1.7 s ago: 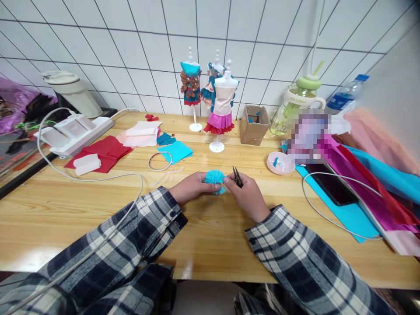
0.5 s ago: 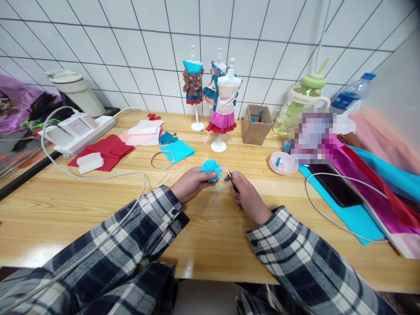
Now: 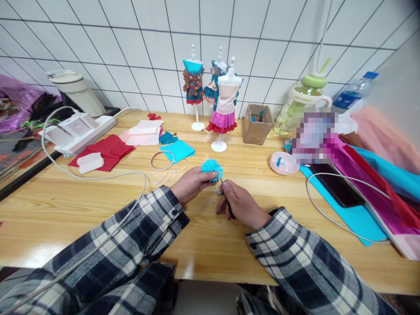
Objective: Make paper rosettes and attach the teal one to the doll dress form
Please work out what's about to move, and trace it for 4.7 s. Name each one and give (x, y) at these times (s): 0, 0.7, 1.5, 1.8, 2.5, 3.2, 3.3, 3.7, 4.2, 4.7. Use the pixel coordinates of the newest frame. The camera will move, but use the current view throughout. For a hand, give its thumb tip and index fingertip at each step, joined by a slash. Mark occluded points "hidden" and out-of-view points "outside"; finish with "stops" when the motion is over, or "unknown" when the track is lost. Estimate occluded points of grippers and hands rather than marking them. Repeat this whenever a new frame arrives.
black thread snips: (227, 199) (225, 194) (225, 188) (225, 187) (226, 189) (227, 177) (236, 179) stops
left hand: (220, 174)/(218, 174) (219, 174)/(218, 175) (218, 174)/(217, 175) (218, 176)/(217, 177) (220, 178)/(219, 178) (220, 176)/(219, 176) (222, 179)/(223, 178) (221, 177)/(220, 177) (225, 185)/(225, 185) (224, 184)/(228, 182)
right hand: (222, 183)/(220, 195) (221, 182)/(220, 194) (226, 180)/(224, 196) (227, 179)/(226, 195) (225, 180)/(229, 195) (224, 179)/(226, 190) (221, 181)/(224, 182) stops

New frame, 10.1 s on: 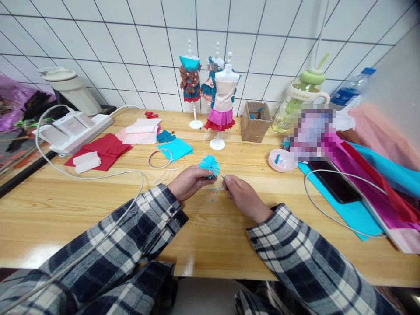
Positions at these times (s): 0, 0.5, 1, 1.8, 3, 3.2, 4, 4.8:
teal paper rosette: (209, 166) (212, 169) (212, 169) (211, 168) (211, 167) (211, 168) (221, 170) (218, 170)
black thread snips: (224, 182) (224, 181) (223, 181) (224, 180) (226, 179) (239, 173) (252, 167) (252, 167)
left hand: (215, 173)/(214, 173) (217, 176)/(217, 176) (216, 177)/(216, 176) (216, 175)/(216, 174) (216, 174)/(217, 174) (217, 176)/(217, 175) (223, 171)/(224, 176) (216, 166)/(216, 169)
right hand: (225, 177)/(226, 191) (225, 175)/(226, 191) (224, 177)/(228, 191) (226, 176)/(225, 190) (229, 173)/(225, 187) (233, 174)/(233, 176) (222, 167)/(224, 169) (222, 164)/(221, 169)

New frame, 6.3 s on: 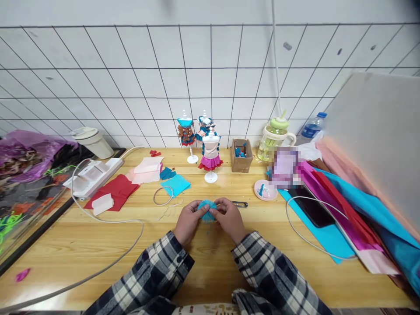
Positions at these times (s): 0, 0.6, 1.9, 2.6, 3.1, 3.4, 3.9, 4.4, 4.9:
teal paper rosette: (207, 210) (210, 209) (186, 198) (180, 196) (176, 195) (182, 195) (179, 194) stops
left hand: (210, 207)/(209, 207) (212, 207)/(212, 207) (186, 204)/(184, 202) (180, 201)/(178, 198) stops
right hand: (210, 211)/(214, 206) (212, 205)/(213, 204) (224, 221)/(219, 210) (213, 217)/(215, 198) (223, 242)/(222, 216) (213, 245)/(215, 218) (211, 249)/(210, 211) (217, 224)/(217, 203) (208, 233)/(205, 216)

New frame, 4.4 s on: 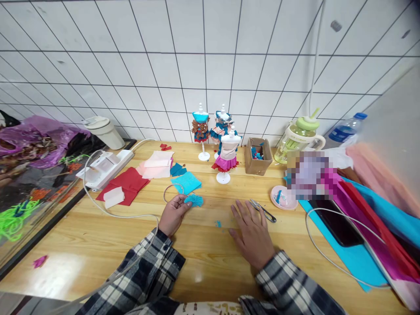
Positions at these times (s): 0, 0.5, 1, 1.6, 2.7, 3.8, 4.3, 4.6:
teal paper rosette: (194, 201) (193, 202) (194, 202) (197, 199) (210, 227) (221, 238) stops
thin roll of double-sided tape: (173, 192) (173, 192) (173, 192) (173, 192) (173, 192) (192, 202) (208, 212) (205, 214)
left hand: (192, 203)/(189, 199) (192, 203)/(189, 200) (193, 204)/(189, 200) (192, 203)/(189, 200) (195, 226)/(208, 218) (194, 222)/(200, 207) (209, 228)/(210, 210) (208, 228)/(207, 211)
right hand: (230, 229)/(230, 207) (220, 238)/(216, 218) (213, 223)/(212, 218) (231, 208)/(226, 211) (256, 199)/(250, 191) (211, 220)/(204, 215) (208, 226)/(219, 221) (214, 227)/(214, 216)

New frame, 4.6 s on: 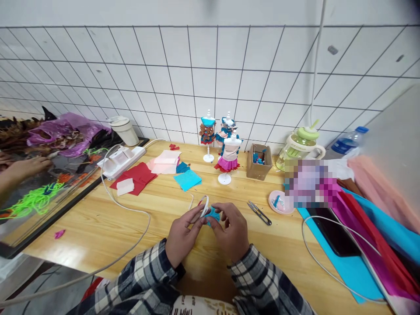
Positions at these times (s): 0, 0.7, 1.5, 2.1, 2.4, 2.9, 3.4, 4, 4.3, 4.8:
black thread snips: (260, 214) (260, 214) (256, 210) (218, 222) stops
thin roll of double-sided tape: (205, 208) (204, 210) (202, 211) (207, 213) (209, 214) (209, 216) (209, 218) stops
left hand: (205, 219)/(206, 205) (206, 220)/(212, 212) (203, 216)/(207, 210) (205, 217)/(208, 210) (207, 220)/(210, 213) (209, 221)/(211, 214) (210, 223)/(211, 216) (211, 224)/(212, 217) (211, 224)/(211, 217) (210, 224)/(211, 210)
right hand: (211, 218)/(212, 209) (215, 215)/(213, 217) (257, 212)/(258, 207) (220, 218)/(211, 224) (219, 216)/(210, 223) (218, 217)/(212, 228) (219, 218)/(214, 229) (217, 218)/(213, 230) (217, 219)/(214, 230) (216, 221)/(211, 225)

